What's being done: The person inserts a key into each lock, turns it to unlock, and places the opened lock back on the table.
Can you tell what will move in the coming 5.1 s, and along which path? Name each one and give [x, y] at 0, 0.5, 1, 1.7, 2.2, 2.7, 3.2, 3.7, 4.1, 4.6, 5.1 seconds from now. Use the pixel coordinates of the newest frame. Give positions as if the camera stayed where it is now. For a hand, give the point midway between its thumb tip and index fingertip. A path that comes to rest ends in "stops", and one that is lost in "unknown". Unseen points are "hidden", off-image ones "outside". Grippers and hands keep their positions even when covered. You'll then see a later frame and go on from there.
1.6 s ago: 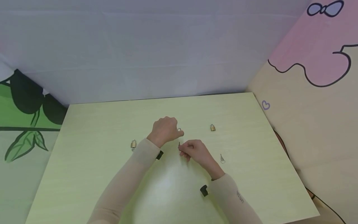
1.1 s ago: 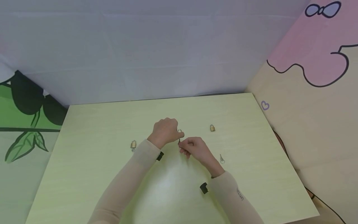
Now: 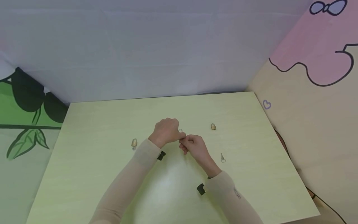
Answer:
left hand: [173, 134] [173, 133] [173, 135] [175, 134] [174, 135] [178, 137] [177, 138] [176, 139] [176, 139] [177, 135] [186, 130]
right hand: [175, 142] [175, 140] [174, 141] [177, 141] [177, 142] [185, 145] [193, 149] [204, 151] [206, 152] [211, 153] [216, 154]

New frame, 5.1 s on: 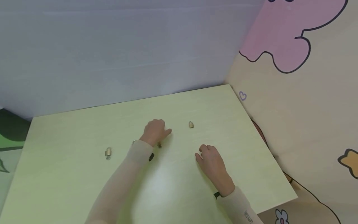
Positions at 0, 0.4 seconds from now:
left hand: [162, 132] [174, 127]

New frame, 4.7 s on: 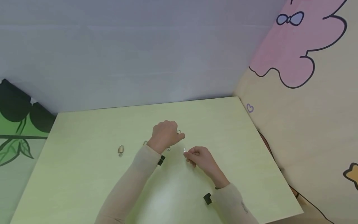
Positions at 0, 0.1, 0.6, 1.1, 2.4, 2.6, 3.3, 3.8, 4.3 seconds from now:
small brass padlock: [179, 133] [179, 133] [178, 135] [179, 135] [177, 137] [176, 137] [177, 137] [178, 138] [184, 139]
small silver key with ring: [185, 152] [183, 150] [179, 145] [180, 144] hidden hidden hidden hidden [185, 146]
right hand: [180, 156] [179, 154] [174, 149] [175, 148] [171, 146] [170, 146] [170, 145] [172, 147] [184, 148]

